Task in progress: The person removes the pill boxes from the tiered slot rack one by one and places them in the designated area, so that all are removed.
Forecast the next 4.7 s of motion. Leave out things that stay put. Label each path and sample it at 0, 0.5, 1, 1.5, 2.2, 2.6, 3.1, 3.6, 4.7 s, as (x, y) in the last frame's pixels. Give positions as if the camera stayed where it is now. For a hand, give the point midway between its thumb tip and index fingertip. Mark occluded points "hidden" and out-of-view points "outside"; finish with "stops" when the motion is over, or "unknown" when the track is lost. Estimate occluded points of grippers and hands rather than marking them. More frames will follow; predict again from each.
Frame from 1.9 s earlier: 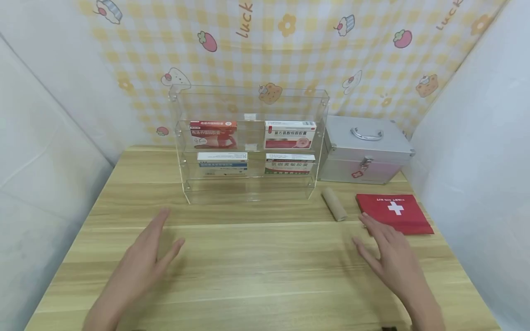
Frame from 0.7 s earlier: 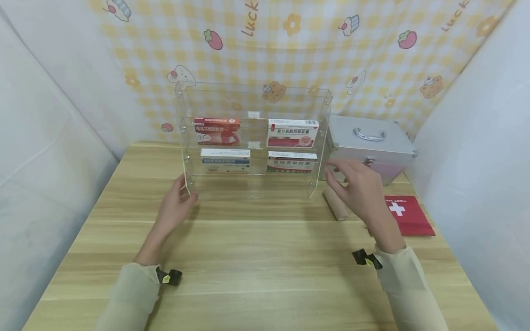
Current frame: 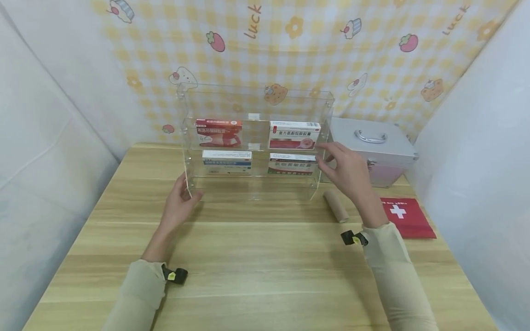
white, pink and green pill box: (292, 165) (292, 165) (292, 165) (292, 165) (290, 164) (291, 166) (291, 166) (290, 165) (296, 154)
right hand: (315, 152) (313, 153) (312, 153) (310, 157) (307, 162) (306, 163) (306, 163) (307, 162) (316, 149)

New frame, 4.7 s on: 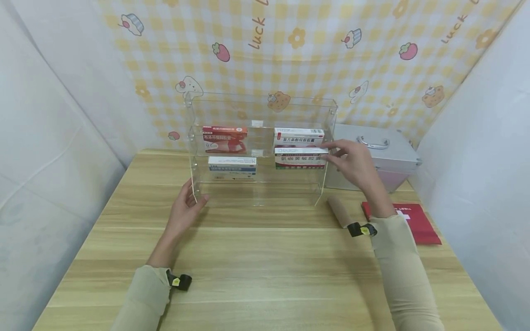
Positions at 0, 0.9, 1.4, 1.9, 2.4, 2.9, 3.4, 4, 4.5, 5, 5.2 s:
white, pink and green pill box: (301, 158) (302, 157) (303, 162) (303, 170) (303, 178) (303, 189) (303, 202) (301, 212) (300, 218) stops
right hand: (320, 153) (323, 151) (324, 156) (326, 162) (326, 170) (324, 181) (323, 192) (319, 201) (318, 207) (316, 211) (316, 212)

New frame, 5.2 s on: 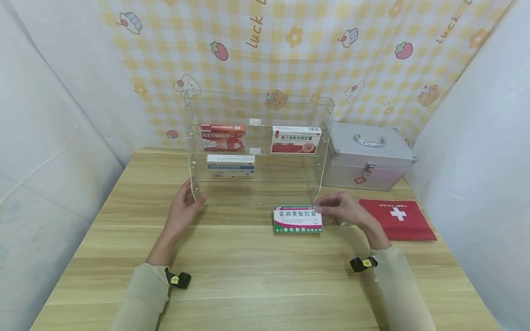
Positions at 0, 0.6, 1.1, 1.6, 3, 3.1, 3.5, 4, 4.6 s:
right hand: (314, 210) (312, 211) (310, 210) (309, 211) (308, 210) (309, 210) (313, 206) (310, 195) (295, 172)

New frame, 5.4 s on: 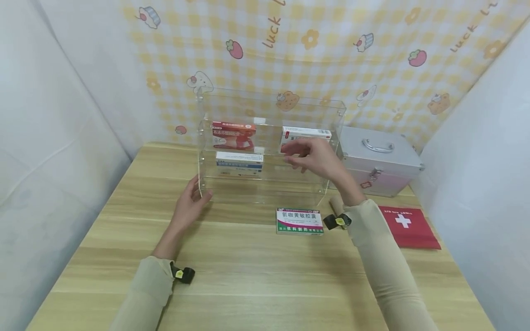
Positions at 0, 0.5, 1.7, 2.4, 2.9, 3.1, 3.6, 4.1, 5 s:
white and blue pill box: (239, 165) (239, 165) (239, 165) (239, 164) (239, 163) (239, 163) (239, 163) (240, 162) (240, 151)
right hand: (280, 156) (271, 154) (258, 159) (256, 161) (255, 162) (255, 162) (255, 162) (256, 159) (258, 150)

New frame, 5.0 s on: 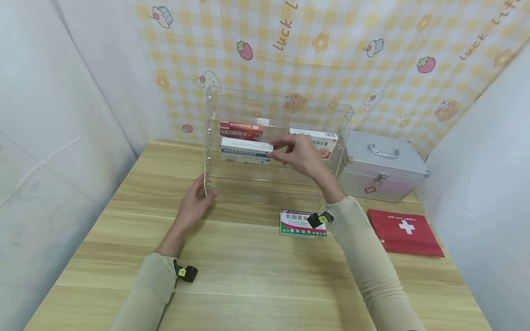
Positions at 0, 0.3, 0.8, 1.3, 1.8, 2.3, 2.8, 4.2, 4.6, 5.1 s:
white and blue pill box: (247, 152) (247, 149) (248, 149) (248, 153) (247, 160) (246, 170) (246, 173) (244, 195) (241, 203) (240, 212)
right hand: (265, 151) (268, 149) (268, 148) (269, 151) (269, 154) (268, 158) (267, 161) (262, 182) (260, 190) (257, 201)

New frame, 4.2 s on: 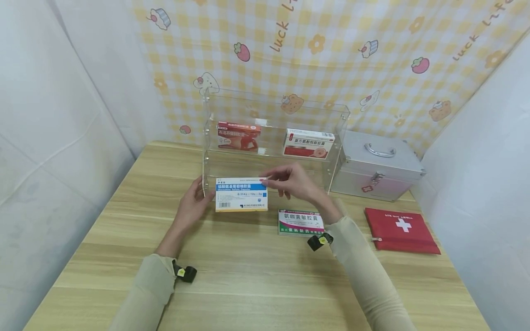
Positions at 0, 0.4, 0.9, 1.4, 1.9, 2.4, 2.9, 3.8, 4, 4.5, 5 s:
white and blue pill box: (242, 194) (240, 203) (238, 212) (238, 217) stops
right hand: (260, 181) (258, 190) (255, 200) (254, 206) (253, 209) (252, 210) (255, 208) (292, 173) (303, 164) (323, 144) (329, 139)

